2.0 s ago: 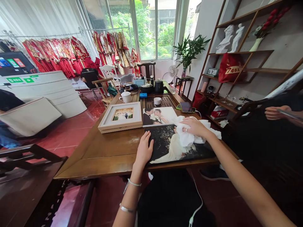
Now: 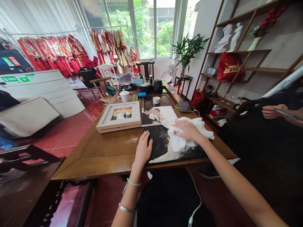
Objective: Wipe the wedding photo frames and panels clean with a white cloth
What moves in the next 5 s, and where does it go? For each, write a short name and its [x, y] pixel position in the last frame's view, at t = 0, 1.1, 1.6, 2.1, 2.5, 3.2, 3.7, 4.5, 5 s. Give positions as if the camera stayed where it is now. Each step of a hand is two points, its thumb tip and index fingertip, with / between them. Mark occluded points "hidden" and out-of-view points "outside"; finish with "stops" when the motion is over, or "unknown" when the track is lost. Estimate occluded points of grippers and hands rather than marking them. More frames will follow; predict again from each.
white cloth: [187, 134] [178, 134] [176, 153] [162, 135] [166, 149] [198, 138] [193, 142] [174, 135] [186, 158]
left hand: [151, 139]/[151, 133] [151, 139]/[151, 133] [151, 140]/[151, 133] [144, 137]/[148, 136] [145, 135]/[148, 130] [151, 138]/[151, 134] [150, 136]/[152, 134] [149, 137]/[152, 134] [148, 139]/[152, 134]
right hand: [175, 132]/[171, 127] [169, 135]/[164, 130] [171, 164]/[161, 154] [154, 139]/[149, 133] [155, 154]/[150, 145] [187, 137]/[182, 130] [184, 141]/[178, 134] [163, 137]/[160, 131] [185, 168]/[172, 160]

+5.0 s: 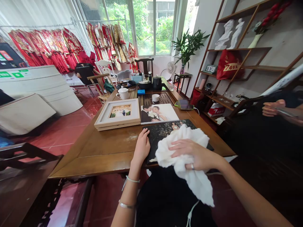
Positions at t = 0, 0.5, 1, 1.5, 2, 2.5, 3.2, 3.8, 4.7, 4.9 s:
white cloth: [185, 155] [187, 132] [180, 151] [191, 129] [200, 145] [191, 134] [188, 151] [169, 133] [161, 139] [168, 150]
left hand: [147, 137]/[151, 131] [147, 136]/[151, 131] [147, 136]/[151, 131] [147, 136]/[151, 131] [147, 136]/[151, 130] [147, 136]/[151, 131] [147, 136]/[151, 131] [147, 137]/[152, 130] [139, 130]/[139, 125] [137, 130]/[139, 126]
right hand: [184, 165]/[172, 158] [176, 130]/[172, 125] [173, 160]/[164, 150] [181, 127]/[178, 122] [192, 145]/[185, 137] [181, 132]/[177, 126] [180, 156]/[172, 146] [158, 136]/[156, 130] [147, 144]/[146, 139] [159, 156]/[154, 149]

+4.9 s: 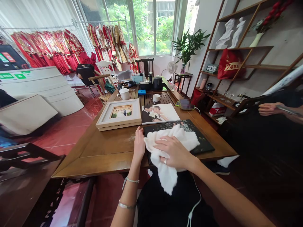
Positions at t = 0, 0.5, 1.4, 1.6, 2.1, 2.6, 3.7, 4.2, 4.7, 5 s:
white cloth: [169, 150] [205, 141] [201, 136] [201, 136] [201, 136] [201, 136] [189, 133] [198, 148] [189, 132] [192, 143]
dark bridal photo panel with white back: [176, 140] [175, 142] [140, 151] [142, 145] [189, 108] [152, 135] [166, 142] [168, 142] stops
left hand: [138, 130]/[140, 126] [151, 132]/[146, 131] [113, 134]/[100, 134] [123, 124]/[106, 123] [140, 129]/[135, 127] [125, 143]/[127, 142] [143, 139]/[141, 139] [144, 141]/[142, 139] [154, 157]/[140, 134] [155, 159]/[139, 136]
right hand: [161, 156]/[155, 149] [194, 138]/[189, 132] [162, 173]/[152, 159] [157, 158]/[149, 156] [193, 128]/[203, 118] [192, 139]/[190, 133] [182, 130]/[174, 121] [194, 149]/[185, 144] [184, 131]/[178, 127] [188, 143]/[180, 140]

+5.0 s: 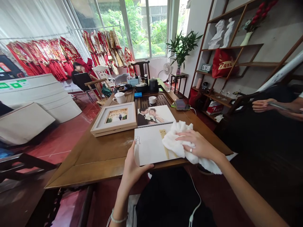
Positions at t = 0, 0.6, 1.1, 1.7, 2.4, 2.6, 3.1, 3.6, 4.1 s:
white cloth: [186, 144] [185, 146] [183, 134] [184, 143] [176, 142] [184, 152] [174, 131] [172, 156] [166, 133]
left hand: [151, 163]/[135, 140] [151, 157]/[139, 140] [144, 133]/[144, 132] [145, 135]/[144, 132] [144, 135]/[145, 131] stops
right hand: [183, 145]/[175, 142] [182, 147]/[174, 144] [178, 131]/[174, 127] [183, 151]/[179, 140] [174, 147]/[170, 139] [184, 159]/[177, 151] [169, 130]/[167, 125] [178, 162]/[171, 157] [161, 131]/[158, 128]

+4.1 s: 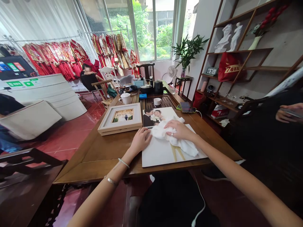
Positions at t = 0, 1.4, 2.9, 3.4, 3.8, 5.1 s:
white cloth: [173, 134] [164, 157] [193, 132] [205, 152] [201, 143] [181, 133]
left hand: [151, 135]/[152, 133] [151, 137]/[151, 130] [151, 144]/[152, 139] stops
right hand: [167, 133]/[164, 129] [165, 169]/[158, 164] [185, 128]/[183, 125] [200, 156]/[195, 151] [192, 140]/[188, 138] [175, 133]/[172, 127]

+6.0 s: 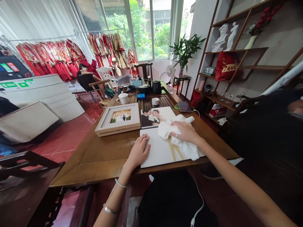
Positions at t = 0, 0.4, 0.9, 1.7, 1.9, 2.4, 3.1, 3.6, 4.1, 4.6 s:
white cloth: [179, 134] [176, 134] [184, 151] [165, 142] [166, 148] [160, 132] [160, 137] [154, 141] [158, 158] [190, 143]
left hand: [149, 145]/[151, 139] [149, 145]/[151, 139] [149, 144]/[151, 139] [148, 145]/[151, 139] [149, 145]/[151, 139] [150, 144]/[152, 138] [150, 144]/[151, 136] [142, 138]/[146, 138] [142, 135]/[145, 133] [151, 144]/[149, 138]
right hand: [172, 133]/[171, 126] [170, 135]/[164, 130] [185, 155]/[176, 152] [165, 147]/[158, 147] [174, 154]/[166, 158] [161, 135]/[155, 135] [155, 142]/[154, 131] [145, 144]/[143, 134] [149, 167]/[145, 155] [182, 139]/[178, 133]

